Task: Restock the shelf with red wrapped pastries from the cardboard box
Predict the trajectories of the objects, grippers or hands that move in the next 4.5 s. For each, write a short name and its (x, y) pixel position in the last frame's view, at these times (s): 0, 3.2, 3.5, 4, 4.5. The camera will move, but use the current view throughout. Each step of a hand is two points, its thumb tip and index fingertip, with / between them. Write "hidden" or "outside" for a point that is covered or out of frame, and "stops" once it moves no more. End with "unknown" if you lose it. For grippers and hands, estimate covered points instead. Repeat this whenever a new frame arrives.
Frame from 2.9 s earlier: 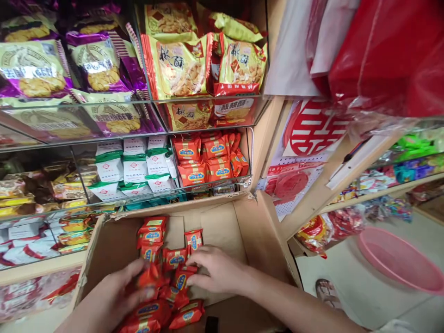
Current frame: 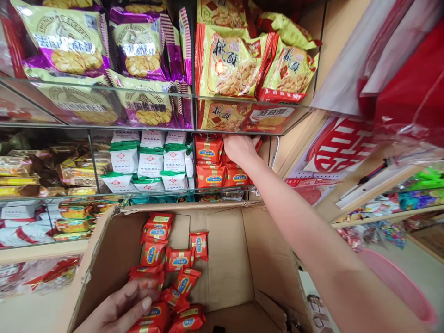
red wrapped pastry: (147, 277) (158, 271) (166, 237) (194, 235) (206, 258)
right hand: (226, 134)/(224, 135) (212, 157)/(211, 150) (218, 159)/(214, 159) (201, 241)/(205, 219) (222, 251)/(216, 250)

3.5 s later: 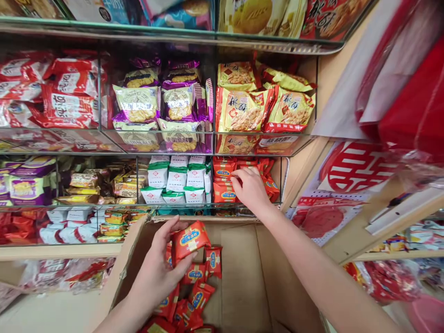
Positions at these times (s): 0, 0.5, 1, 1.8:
red wrapped pastry: (190, 240) (213, 242) (223, 263) (250, 164)
left hand: (189, 248)/(177, 217) (208, 253)/(201, 225) (221, 272)/(214, 243) (215, 279)/(216, 269)
right hand: (235, 175)/(231, 175) (219, 248)/(223, 229) (237, 260)/(232, 257) (254, 171)/(253, 165)

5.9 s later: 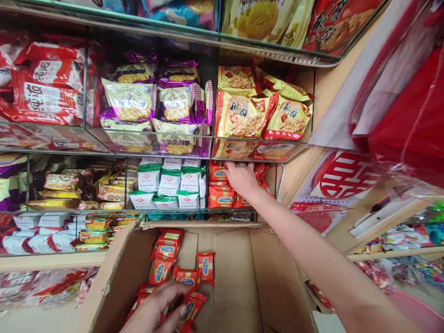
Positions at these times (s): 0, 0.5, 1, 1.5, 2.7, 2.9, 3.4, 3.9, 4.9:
red wrapped pastry: (205, 267) (205, 267) (205, 267) (205, 267) (203, 264) (207, 284) (223, 289) (215, 278) hidden
left hand: (182, 308)/(190, 290) (170, 272)/(179, 252) (223, 199)/(230, 181) (236, 193)/(233, 175) (187, 300)/(200, 282) (190, 290)/(199, 273) (223, 291)/(223, 267) (210, 274)/(204, 258) (200, 321)/(198, 320)
right hand: (224, 170)/(226, 165) (247, 178)/(242, 173) (248, 177)/(242, 171) (248, 181)/(246, 173) (207, 272)/(201, 265) (210, 284)/(205, 268) (228, 268)/(231, 272) (226, 300)/(219, 279) (234, 166)/(227, 160)

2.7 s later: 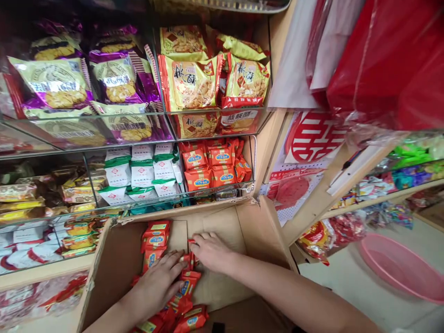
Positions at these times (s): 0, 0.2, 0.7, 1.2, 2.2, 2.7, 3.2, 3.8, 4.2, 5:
red wrapped pastry: (192, 247) (198, 263) (204, 263) (198, 256) hidden hidden hidden hidden hidden hidden
red wrapped pastry: (186, 262) (186, 262) (186, 262) (186, 262) (186, 262) (186, 262) (186, 262) (183, 270) (181, 257) (218, 157)
left hand: (180, 280)/(191, 263) (181, 272)/(189, 255) (202, 265)/(205, 245) (190, 253)/(188, 241) (189, 295)/(191, 294) unknown
right hand: (197, 253)/(191, 249) (202, 263)/(195, 250) (206, 245)/(211, 248) (210, 272)/(200, 256) (205, 148)/(199, 143) (180, 163)/(190, 150) (179, 157)/(188, 151) (178, 281)/(184, 268) (184, 252)/(185, 250) (229, 173)/(222, 161)

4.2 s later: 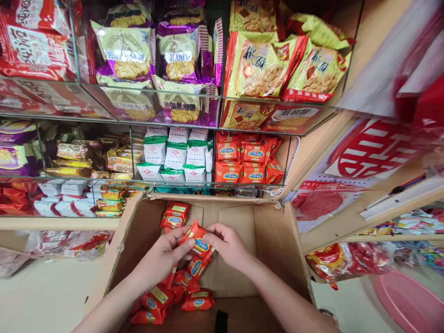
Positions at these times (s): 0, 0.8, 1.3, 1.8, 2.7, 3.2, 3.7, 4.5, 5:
red wrapped pastry: (198, 240) (251, 151) hidden hidden hidden hidden hidden hidden hidden
red wrapped pastry: (197, 265) (197, 265) (197, 265) (197, 265) (197, 265) (207, 275) (218, 237) (227, 242) (277, 147)
left hand: (196, 241)/(198, 229) (217, 247)/(217, 247) (219, 275)/(221, 271) (220, 283)/(222, 278) (190, 263)/(194, 253) (187, 259)/(190, 251) (214, 237)/(214, 237) (213, 241)/(217, 243) (219, 264)/(220, 263)
right hand: (203, 237)/(203, 235) (263, 170)/(258, 155) (258, 139)/(255, 140) (257, 138)/(256, 138) (230, 198)/(230, 200) (208, 285)/(210, 272) (224, 242)/(227, 227) (241, 256)/(232, 240) (282, 158)/(276, 150)

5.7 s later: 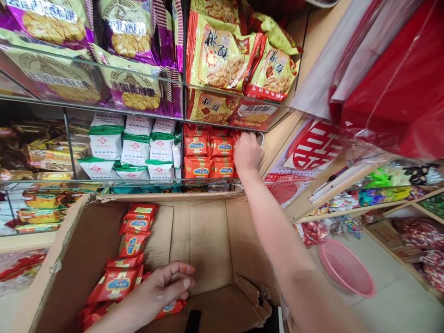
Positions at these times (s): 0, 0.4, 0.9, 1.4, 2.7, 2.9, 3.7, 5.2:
red wrapped pastry: (236, 137) (237, 135) (173, 230) (172, 262) (150, 267) (157, 290) hidden (168, 322)
red wrapped pastry: hidden hidden hidden hidden (181, 231) (186, 232) (197, 240) hidden
left hand: (194, 279)/(195, 275) (194, 280)/(195, 277) (165, 237)/(179, 231) (176, 258)/(171, 258) (169, 246)/(166, 216) (183, 238)/(180, 232) unknown
right hand: (244, 138)/(241, 137) (243, 140)/(240, 138) (195, 240)/(192, 238) (222, 134)/(222, 131) (198, 238)/(196, 230) (203, 244)/(202, 233) (213, 257)/(203, 251) unknown

